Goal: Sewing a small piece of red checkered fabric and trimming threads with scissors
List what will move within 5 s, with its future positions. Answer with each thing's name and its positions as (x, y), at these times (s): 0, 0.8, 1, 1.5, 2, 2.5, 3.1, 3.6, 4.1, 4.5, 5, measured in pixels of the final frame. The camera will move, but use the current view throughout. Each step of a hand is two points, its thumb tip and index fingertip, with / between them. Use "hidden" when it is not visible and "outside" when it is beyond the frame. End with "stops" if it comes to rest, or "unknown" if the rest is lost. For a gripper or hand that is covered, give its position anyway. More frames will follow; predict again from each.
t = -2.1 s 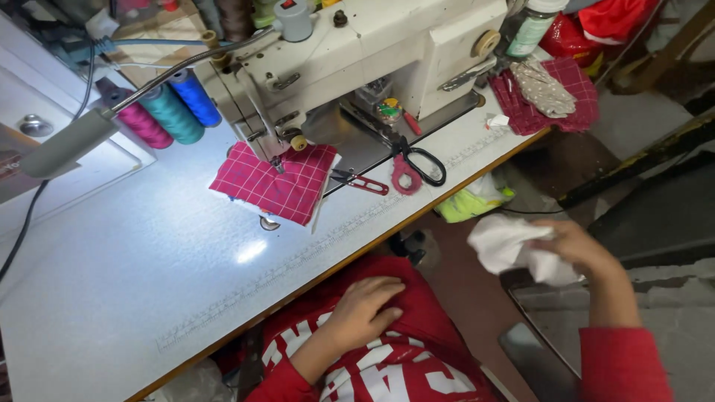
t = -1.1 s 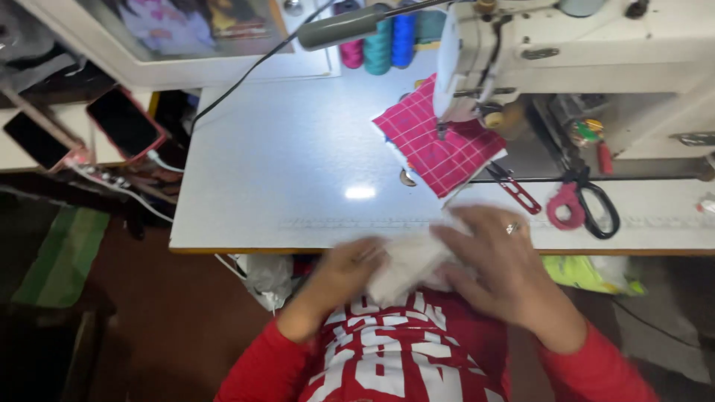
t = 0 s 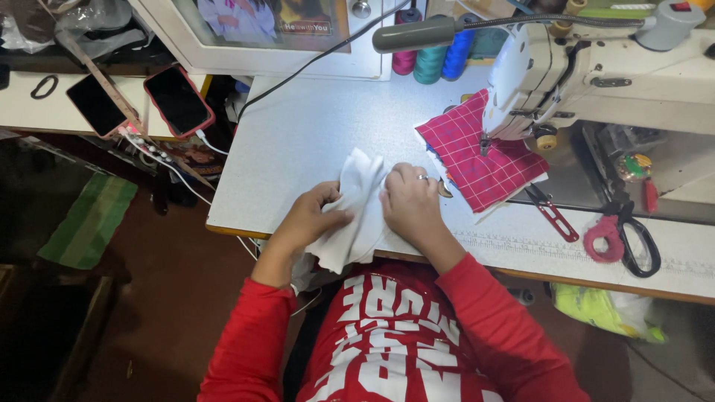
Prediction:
white cloth: (353, 210) (297, 218) (310, 209) (287, 134) stops
red checkered fabric piece: (480, 153) (480, 153) (480, 153) (480, 153) (480, 153) (479, 160) (473, 169) (472, 181) (471, 192) (469, 203) (466, 218)
red thread snips: (553, 214) (553, 214) (553, 214) (553, 214) (553, 214) (553, 214) (553, 214) (553, 214) (553, 214) (553, 214) (551, 230)
left hand: (356, 216)/(343, 212) (252, 185)/(245, 162) (327, 209)/(319, 179) (321, 135)/(309, 112) (409, 152)/(415, 130) (496, 173)/(484, 134) (493, 192)/(481, 147) (490, 204)/(479, 158) (475, 226)/(471, 176) (478, 187)/(472, 150) (453, 187)/(463, 184)
right hand: (381, 196)/(392, 189) (334, 191)/(330, 172) (364, 187)/(356, 151) (488, 251)/(487, 237) (521, 212)/(521, 202) (513, 154)/(522, 153) (505, 164)/(505, 151) (527, 176)/(533, 170) (511, 186)/(524, 180) (551, 167)/(557, 163) (559, 244)/(553, 228)

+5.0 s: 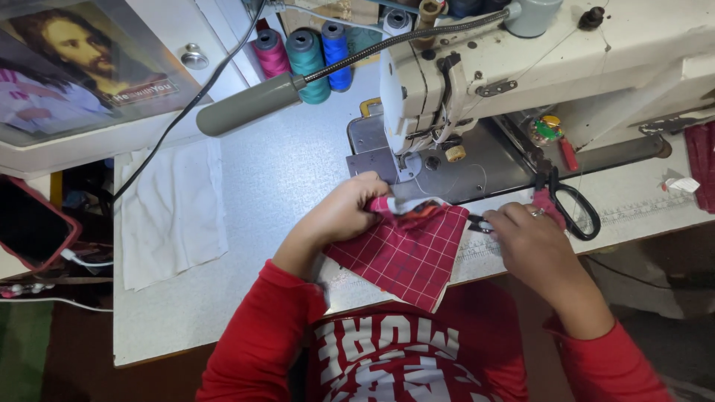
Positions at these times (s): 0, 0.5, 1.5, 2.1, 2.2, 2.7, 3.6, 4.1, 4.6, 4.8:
red checkered fabric piece: (400, 248) (397, 262) (393, 263) (380, 239) (380, 238) (379, 233) (388, 227) (397, 235) stops
red thread snips: (487, 224) (496, 206) (409, 198) (500, 154) stops
left hand: (376, 219)/(384, 215) (368, 226)/(383, 227) (369, 223)/(378, 223) (386, 216)/(389, 189) (396, 226)/(394, 185) (407, 219)/(392, 171) (402, 193)/(387, 158) (389, 172)/(384, 165) (390, 167)/(387, 165) (389, 162)/(385, 162)
right hand: (498, 233)/(488, 218) (508, 219)/(490, 201) (405, 205)/(408, 201) (428, 185)/(424, 174) (417, 196)/(407, 181) (417, 177)/(409, 167) (416, 181)/(410, 168) (408, 220)/(405, 199) (407, 206)/(402, 180) (410, 205)/(406, 178)

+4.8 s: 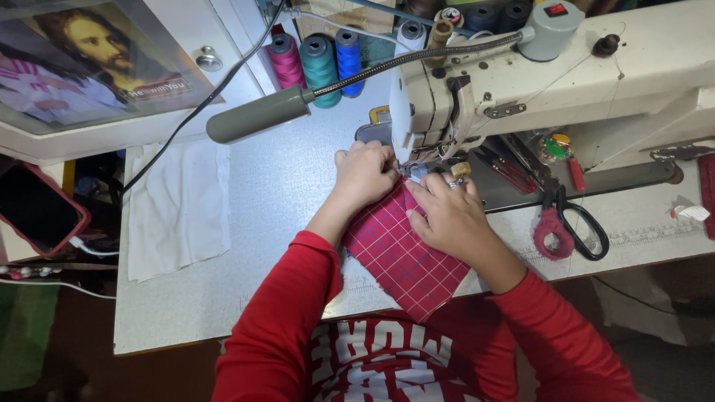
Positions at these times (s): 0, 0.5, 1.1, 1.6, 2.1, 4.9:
red checkered fabric piece: (403, 243) (408, 231) (408, 201) (413, 207) (407, 203) (410, 202)
left hand: (396, 170)/(392, 170) (388, 157)/(390, 148) (403, 131)/(400, 117) (393, 194)/(393, 175) (404, 236)/(409, 195) (409, 238)/(410, 197)
right hand: (414, 215)/(411, 188) (417, 199)/(418, 171) (420, 175)/(427, 170) (455, 212)/(443, 190) (459, 236)/(450, 214) (710, 151)/outside

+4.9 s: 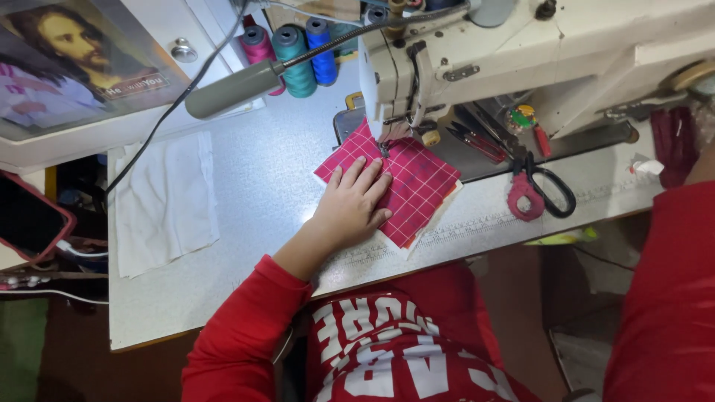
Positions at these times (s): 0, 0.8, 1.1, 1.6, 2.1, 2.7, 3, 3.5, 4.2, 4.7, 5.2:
red checkered fabric piece: (389, 179) (384, 178) (383, 178) (384, 179) (386, 182) (387, 179) (388, 179) (387, 179) (382, 164) (381, 162) (379, 157)
left hand: (391, 213)/(389, 174) (391, 240)/(394, 229) (396, 234)/(395, 227) (391, 240)/(390, 234) (394, 237)/(388, 185) (396, 237)/(390, 182) (396, 236)/(391, 182) (396, 234)/(389, 180) (392, 224)/(389, 172) (391, 221)/(392, 174) (389, 213)/(378, 165)
right hand: (646, 99)/(669, 64) (411, 228)/(409, 223) (407, 233)/(404, 225) (403, 243)/(404, 244) (410, 261)/(403, 256) (408, 264)/(402, 254) (407, 265)/(402, 252) (406, 264)/(402, 249) (404, 257)/(400, 241) (404, 258)/(400, 240) (401, 252)/(398, 233)

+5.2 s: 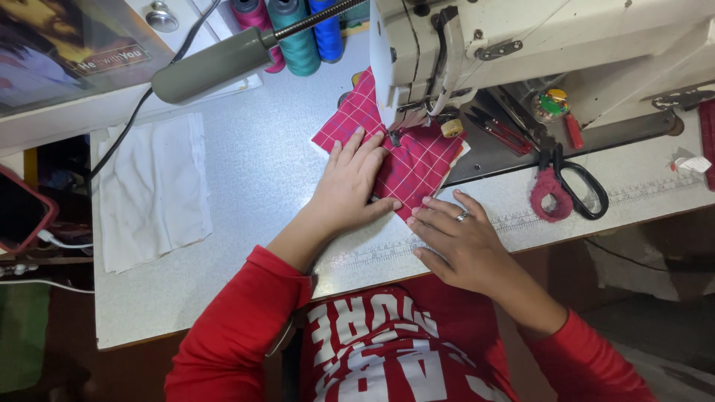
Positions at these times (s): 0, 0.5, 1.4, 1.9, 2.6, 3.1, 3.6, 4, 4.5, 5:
red checkered fabric piece: (391, 145) (384, 137) (375, 119) (371, 113) (365, 110) (365, 112) (369, 112) (371, 114) (364, 110) (364, 110)
left hand: (400, 206)/(389, 153) (397, 192)/(383, 140) (389, 174)/(381, 120) (387, 164)/(378, 108) (388, 159)/(385, 113) (388, 157)/(388, 114) (385, 160)/(382, 115) (385, 169)/(381, 127) (415, 129)/(393, 117) (414, 109)/(413, 118)
right hand: (413, 251)/(410, 230) (412, 238)/(408, 214) (407, 217)/(405, 196) (404, 211)/(403, 187) (404, 206)/(401, 182) (403, 206)/(401, 182) (404, 206)/(401, 182) (416, 186)/(415, 169) (416, 182)/(418, 163) (418, 180)/(418, 167)

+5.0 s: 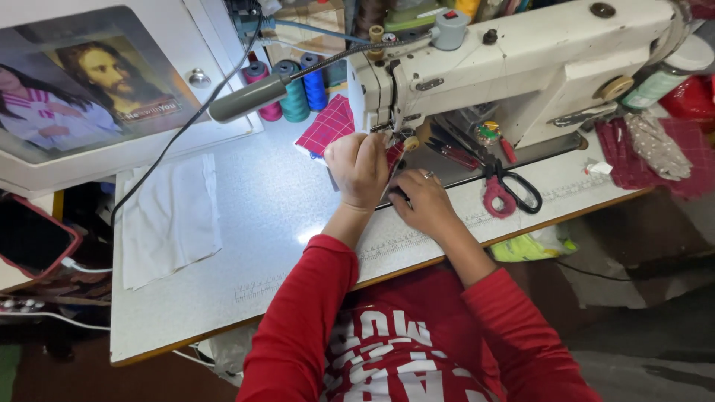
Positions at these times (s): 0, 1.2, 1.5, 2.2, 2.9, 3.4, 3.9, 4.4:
left hand: (381, 135)/(381, 142) (356, 236)/(366, 239) (362, 246)/(369, 250) (379, 174)/(385, 151) (364, 163)/(373, 156) (377, 175)/(384, 169) (385, 182)/(387, 170) (417, 217)/(421, 214)
right hand: (392, 196)/(391, 186) (392, 195)/(388, 186) (388, 188)/(373, 177) (385, 197)/(386, 199) (386, 150)/(406, 144) (391, 176)/(387, 177) (397, 205)/(394, 210) (442, 220)/(434, 220)

